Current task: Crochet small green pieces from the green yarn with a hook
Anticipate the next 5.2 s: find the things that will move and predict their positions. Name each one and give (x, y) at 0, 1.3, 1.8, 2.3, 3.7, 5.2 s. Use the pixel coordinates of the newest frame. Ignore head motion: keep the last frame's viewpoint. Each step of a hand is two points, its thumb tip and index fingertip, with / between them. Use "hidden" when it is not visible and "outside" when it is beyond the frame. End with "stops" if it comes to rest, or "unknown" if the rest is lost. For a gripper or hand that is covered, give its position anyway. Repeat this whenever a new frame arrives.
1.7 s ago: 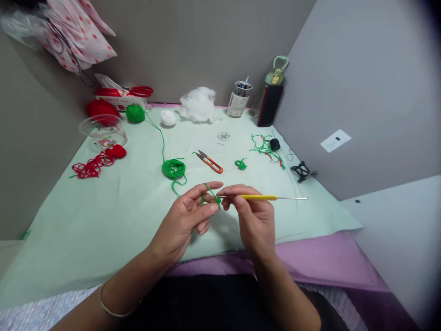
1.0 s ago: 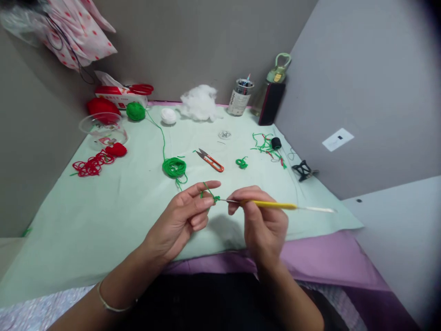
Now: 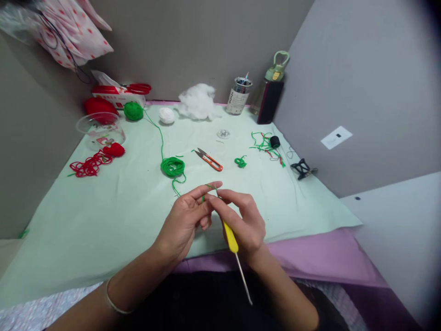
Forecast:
yellow-handled crochet hook: (230, 237) (267, 208) (256, 236) (263, 204) (239, 241) (237, 243)
right hand: (221, 207)/(210, 199) (235, 201)/(226, 196) (227, 214)/(215, 206) (237, 198)/(227, 198) (220, 214)/(209, 204) (224, 214)/(213, 209)

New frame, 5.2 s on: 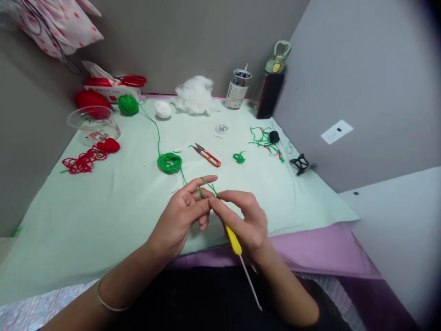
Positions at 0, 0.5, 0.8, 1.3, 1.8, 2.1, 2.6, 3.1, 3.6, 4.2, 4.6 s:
yellow-handled crochet hook: (234, 241) (262, 202) (260, 208) (261, 188) (272, 200) (258, 203) (262, 192) (264, 198) (266, 195) (256, 189) (260, 192)
right hand: (221, 210)/(210, 205) (228, 198)/(218, 194) (231, 198)/(221, 192) (243, 190)/(230, 191) (238, 197)/(226, 194) (225, 200)/(216, 193) (241, 189)/(231, 190) (236, 192)/(226, 190) (241, 191)/(230, 190) (243, 187)/(233, 190) (244, 188)/(233, 191)

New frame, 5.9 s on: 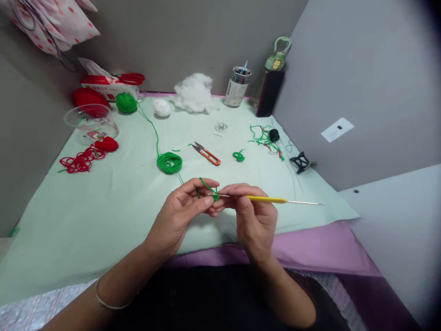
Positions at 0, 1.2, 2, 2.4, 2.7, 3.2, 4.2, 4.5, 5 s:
yellow-handled crochet hook: (266, 200) (262, 201) (259, 187) (261, 194) (263, 201) (269, 199) (271, 210) (259, 206) (268, 192)
flat coil of green yarn: (170, 163) (170, 163) (170, 163) (170, 163) (170, 163) (175, 164) (181, 165) stops
left hand: (217, 195)/(219, 186) (222, 194)/(220, 177) (216, 194)/(219, 178) (218, 193)/(218, 175) (219, 194)/(219, 178) (213, 191)/(217, 178) (217, 190)/(220, 179) (222, 192)/(222, 179) (216, 191)/(216, 177)
right hand: (239, 195)/(230, 192) (228, 197)/(218, 192) (240, 187)/(228, 187) unknown

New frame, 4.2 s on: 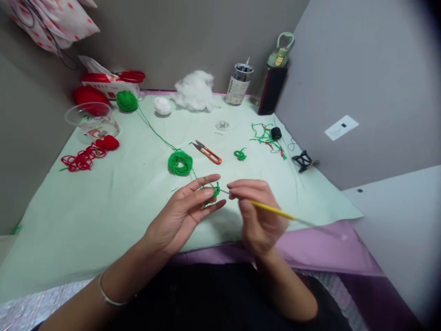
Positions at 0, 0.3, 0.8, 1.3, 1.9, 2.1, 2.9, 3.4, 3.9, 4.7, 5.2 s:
yellow-handled crochet hook: (272, 210) (260, 205) (270, 191) (240, 226) (262, 188) (267, 192) (245, 221) (262, 192) (237, 234) (271, 196) (264, 183)
right hand: (235, 198)/(224, 192) (228, 195)/(219, 191) (246, 189)/(235, 190) (220, 200)/(213, 191) (239, 187)/(228, 187) (239, 192)/(227, 191) (223, 200)/(215, 191) (236, 187)/(227, 186) (222, 205)/(213, 198) (238, 190)/(229, 186) (246, 185)/(232, 186)

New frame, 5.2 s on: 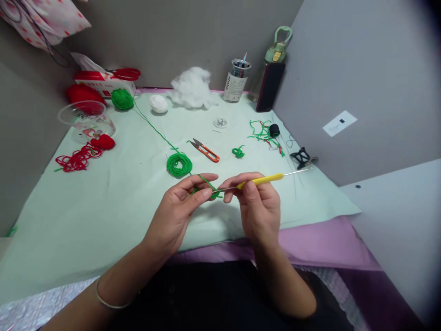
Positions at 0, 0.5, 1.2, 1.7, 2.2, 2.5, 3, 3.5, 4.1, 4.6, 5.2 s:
yellow-handled crochet hook: (263, 180) (273, 201) (275, 192) (265, 182) (272, 202) (267, 196) (270, 187) (263, 184) (272, 206) (257, 243) (275, 198)
left hand: (215, 187)/(216, 176) (215, 186)/(217, 173) (214, 184)/(215, 173) (216, 187)/(219, 176) (217, 186)/(221, 174) (223, 191)/(225, 177) (217, 184)/(217, 175) (221, 191)/(218, 174) stops
right hand: (245, 182)/(231, 184) (236, 194)/(225, 187) (241, 188)/(231, 183) (246, 183)/(234, 184) (237, 193)/(226, 186) (237, 189)/(227, 184) (244, 185)/(233, 183) (245, 184)/(234, 184) (242, 199)/(228, 192) (226, 213)/(214, 204) (245, 193)/(233, 190)

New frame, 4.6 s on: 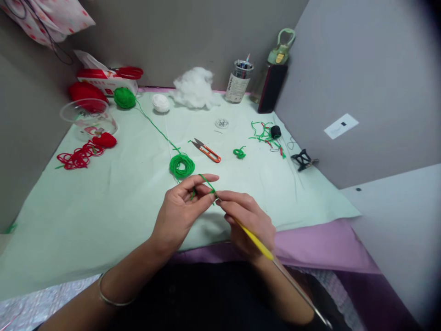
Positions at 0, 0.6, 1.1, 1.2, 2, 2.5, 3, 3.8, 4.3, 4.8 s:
yellow-handled crochet hook: (258, 244) (277, 200) (267, 189) (267, 183) (265, 211) (272, 190) (272, 192) (276, 195) stops
left hand: (219, 191)/(218, 177) (220, 192)/(218, 175) (227, 196)/(226, 174) (227, 197)/(229, 178) (219, 186)/(220, 172) (218, 184)/(216, 167) (219, 188)/(218, 176) (219, 188)/(215, 184) stops
right hand: (227, 213)/(216, 205) (246, 194)/(235, 191) (248, 187)/(238, 187) (253, 182)/(242, 185) (232, 196)/(224, 187) (242, 187)/(234, 183) (245, 184)/(236, 182) (246, 189)/(237, 187) stops

